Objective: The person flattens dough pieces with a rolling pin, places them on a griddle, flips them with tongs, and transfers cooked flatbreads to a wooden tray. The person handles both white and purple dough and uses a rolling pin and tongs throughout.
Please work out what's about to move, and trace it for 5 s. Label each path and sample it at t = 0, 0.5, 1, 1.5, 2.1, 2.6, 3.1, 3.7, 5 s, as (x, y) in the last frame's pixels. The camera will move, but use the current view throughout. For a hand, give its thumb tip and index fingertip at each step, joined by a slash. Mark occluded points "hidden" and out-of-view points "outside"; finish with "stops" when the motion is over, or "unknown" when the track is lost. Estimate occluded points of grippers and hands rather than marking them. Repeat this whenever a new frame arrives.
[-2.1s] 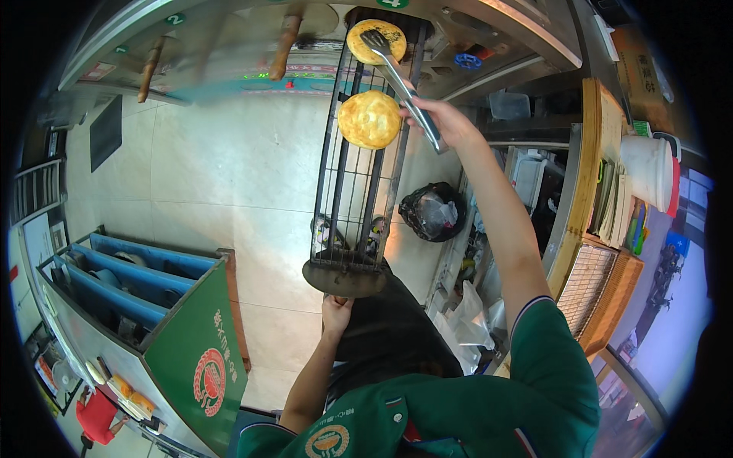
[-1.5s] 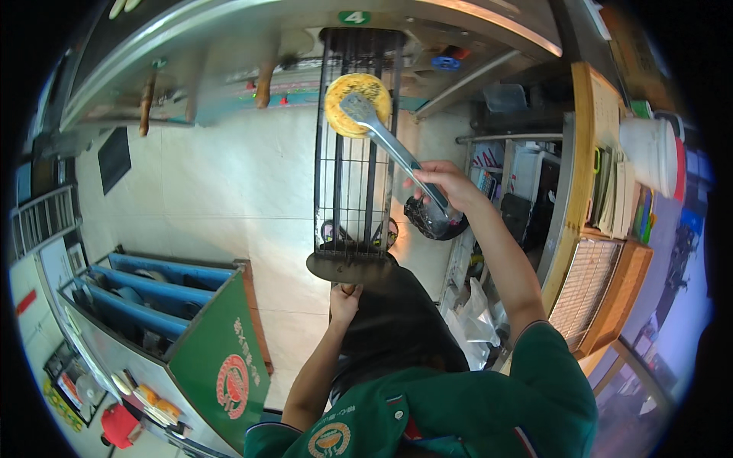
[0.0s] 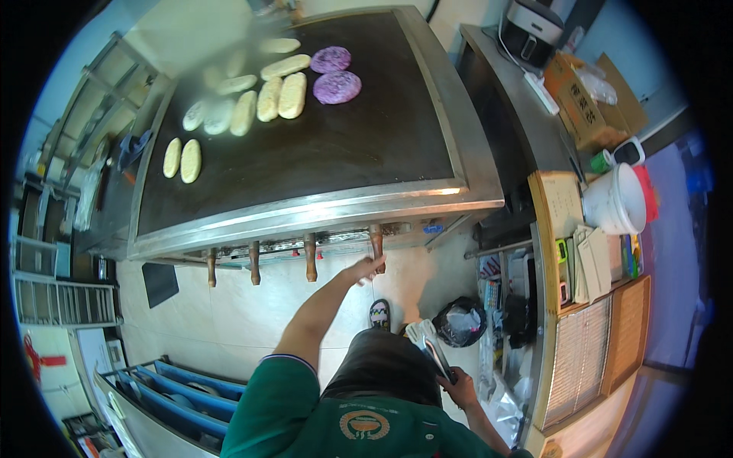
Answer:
metal tongs: (435, 355) (430, 332) (287, 281) (215, 157) (231, 172) (236, 202) (223, 182) (213, 135) (224, 135)
left hand: (385, 255)/(376, 268) (305, 380)/(295, 384) (282, 379)/(285, 383) (242, 355)/(248, 359) (222, 306)/(226, 309) (225, 300)/(227, 305) (220, 297)/(220, 306) (232, 331)/(235, 338) (237, 318)/(237, 323)
right hand: (438, 379)/(448, 373) (440, 362)/(448, 349) (304, 306)/(307, 297) (219, 162)/(224, 170) (235, 182)/(238, 190) (231, 221)/(238, 223) (219, 198)/(227, 198) (212, 130)/(218, 143) (221, 154)/(227, 153)

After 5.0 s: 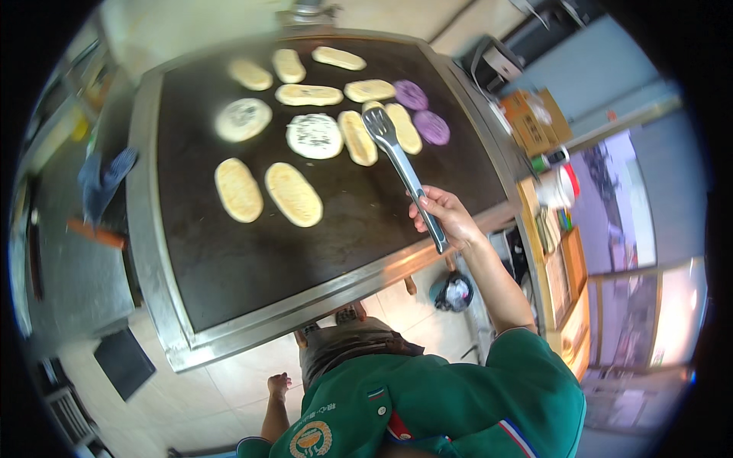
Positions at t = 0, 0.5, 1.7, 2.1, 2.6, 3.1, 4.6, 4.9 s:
metal tongs: (405, 174) (384, 221) (352, 181) (427, 229) (473, 247) (499, 245) (492, 293) (496, 299)
left hand: (285, 373)/(288, 378) (290, 359)/(291, 362) (317, 381)/(321, 382) (293, 378)/(297, 379) (316, 369)/(309, 377) (336, 360)/(331, 360) (307, 361)/(305, 371) (325, 353)/(324, 364)
right hand: (421, 198)/(412, 195) (398, 231)/(391, 240) (378, 174)/(362, 197) (446, 251)/(436, 252) (487, 259)/(474, 263) (506, 263)/(495, 263) (492, 315)/(485, 307) (498, 319)/(488, 309)

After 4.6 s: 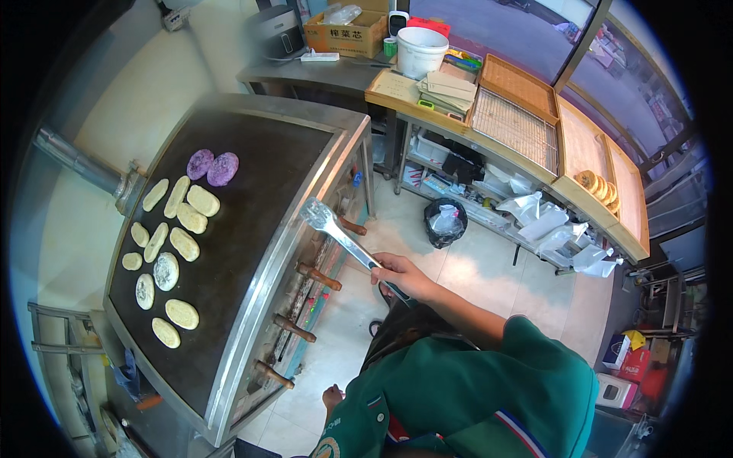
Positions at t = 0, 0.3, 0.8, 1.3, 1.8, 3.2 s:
metal tongs: (355, 248) (369, 248) (394, 217) (468, 175) (475, 171) (475, 170)
left hand: (335, 383)/(342, 392) (330, 373)/(339, 381) (359, 330)/(356, 333) (386, 367)/(386, 374) (394, 353)/(393, 354) (396, 359)/(395, 360)
right hand: (374, 271)/(366, 266) (386, 268)/(377, 263) (411, 230)/(404, 238) (481, 184)/(471, 194) (484, 172)/(469, 184) (484, 172)/(475, 186)

